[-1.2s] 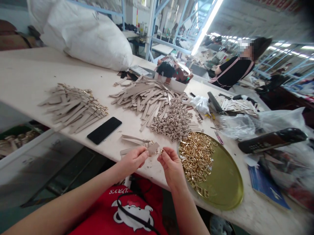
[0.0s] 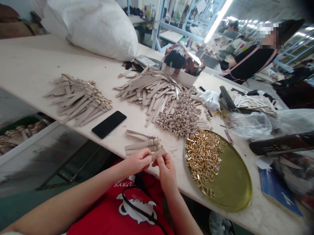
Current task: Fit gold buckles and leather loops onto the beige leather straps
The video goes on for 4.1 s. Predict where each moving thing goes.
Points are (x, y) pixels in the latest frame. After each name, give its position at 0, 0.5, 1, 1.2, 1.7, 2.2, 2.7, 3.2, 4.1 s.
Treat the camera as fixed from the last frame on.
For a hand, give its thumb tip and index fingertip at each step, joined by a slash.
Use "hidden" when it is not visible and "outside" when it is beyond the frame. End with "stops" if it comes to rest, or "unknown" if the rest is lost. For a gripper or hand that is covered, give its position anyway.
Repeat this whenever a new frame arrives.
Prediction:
beige leather strap: (156, 154) (156, 154) (159, 155) (160, 152) (160, 140) (157, 146) (155, 159) (156, 161) (157, 157)
small beige leather loop: hidden hidden hidden hidden (164, 140) (161, 147) (160, 159) (161, 159) hidden
left hand: (154, 158)/(151, 162) (153, 156)/(150, 161) (158, 159)/(156, 155) (158, 154)/(157, 157) (159, 142)/(157, 145) (155, 146)/(154, 151) (153, 160)/(151, 165) (156, 162)/(152, 167) (156, 158)/(152, 166)
right hand: (159, 155)/(155, 157) (157, 156)/(156, 158) (168, 152)/(165, 155) (178, 139)/(177, 140) (165, 141)/(166, 141) (163, 147)/(159, 147) (163, 154)/(157, 151) (164, 151)/(159, 158) (163, 153)/(157, 155)

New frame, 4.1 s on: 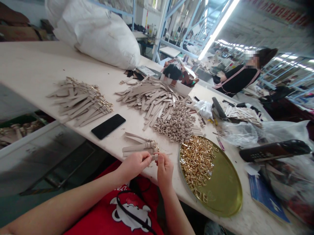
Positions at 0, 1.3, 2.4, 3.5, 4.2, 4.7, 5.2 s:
beige leather strap: (154, 157) (149, 155) (144, 175) (136, 143) hidden hidden hidden
beige leather strap: hidden hidden hidden (146, 122) (120, 182) (131, 173) (144, 154)
left hand: (153, 158)/(148, 166) (149, 154)/(146, 152) (146, 184)/(148, 177) (143, 126)/(142, 126) (144, 147)/(141, 150) (146, 162)/(148, 154) (147, 154)/(146, 156)
right hand: (159, 154)/(154, 156) (154, 152)/(149, 155) (148, 177)/(146, 176) (144, 136)/(142, 133) (170, 144)/(169, 144) (161, 149)/(162, 151) (155, 149)/(155, 151)

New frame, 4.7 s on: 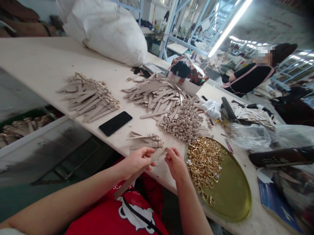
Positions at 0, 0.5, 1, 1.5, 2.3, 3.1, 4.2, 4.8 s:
beige leather strap: (139, 172) (152, 153) (152, 152) (159, 161) (164, 154) (156, 164) (155, 161) (160, 155)
small beige leather loop: (166, 150) (161, 149) (156, 152) hidden hidden hidden hidden hidden
gold buckle: hidden hidden hidden hidden hidden (181, 156) (159, 162) (157, 155)
left hand: (154, 162)/(156, 153) (155, 153)/(154, 155) (155, 154)/(150, 159) unknown
right hand: (170, 149)/(170, 151) (164, 148)/(163, 151) (157, 155)/(158, 151) (158, 166)/(162, 156) (194, 152)/(194, 153) (184, 155)/(181, 153) (165, 161)/(163, 158) (162, 156)/(162, 153)

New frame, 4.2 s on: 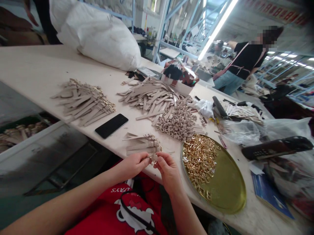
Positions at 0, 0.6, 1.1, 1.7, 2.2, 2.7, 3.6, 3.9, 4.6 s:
beige leather strap: (151, 158) (155, 153) (154, 157) (151, 163) (153, 158) (154, 159) (155, 150) (158, 148) (156, 154)
gold buckle: (154, 159) (152, 153) (151, 158) (147, 162) (149, 158) (150, 160) hidden hidden hidden
small beige leather loop: hidden hidden hidden hidden hidden hidden hidden (177, 136) (168, 144)
left hand: (151, 160)/(149, 166) (149, 158)/(150, 161) (148, 163)/(149, 165) (149, 169)/(147, 173) (150, 162)/(148, 168) (152, 162)/(150, 168) (156, 153)/(154, 158) (158, 150)/(155, 155) (155, 157)/(152, 162)
right hand: (159, 158)/(158, 155) (157, 154)/(157, 151) (153, 161)/(154, 157) (150, 165)/(149, 163) (153, 160)/(153, 162) (156, 158)/(155, 161) (173, 138)/(173, 139) (176, 137)/(176, 137) (170, 145)/(170, 145)

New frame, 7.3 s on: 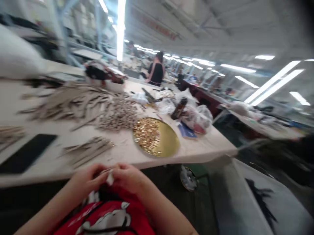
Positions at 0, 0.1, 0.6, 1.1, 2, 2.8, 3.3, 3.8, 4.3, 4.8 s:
beige leather strap: (108, 174) (107, 173) (96, 185) (97, 179) hidden hidden hidden hidden hidden hidden
small beige leather loop: (111, 178) (113, 171) hidden hidden hidden hidden hidden hidden hidden hidden
beige leather strap: (84, 123) (84, 123) (84, 123) (84, 123) (84, 123) (84, 123) (84, 123) (84, 123) (82, 123) (93, 163)
right hand: (111, 168)/(113, 171) (111, 168)/(114, 171) (103, 179)/(104, 179) (100, 176)/(100, 178) (101, 144)/(101, 143) unknown

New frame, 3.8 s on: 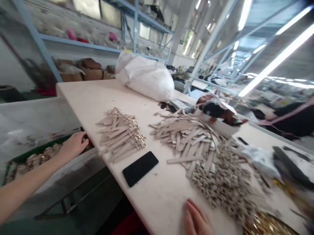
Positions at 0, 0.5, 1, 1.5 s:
beige leather strap: (184, 160) (185, 158) outside outside
left hand: (97, 138)/(97, 133) (190, 171)/(187, 165) outside outside
right hand: (187, 212)/(185, 203) (202, 223)/(198, 209) outside outside/(239, 234)

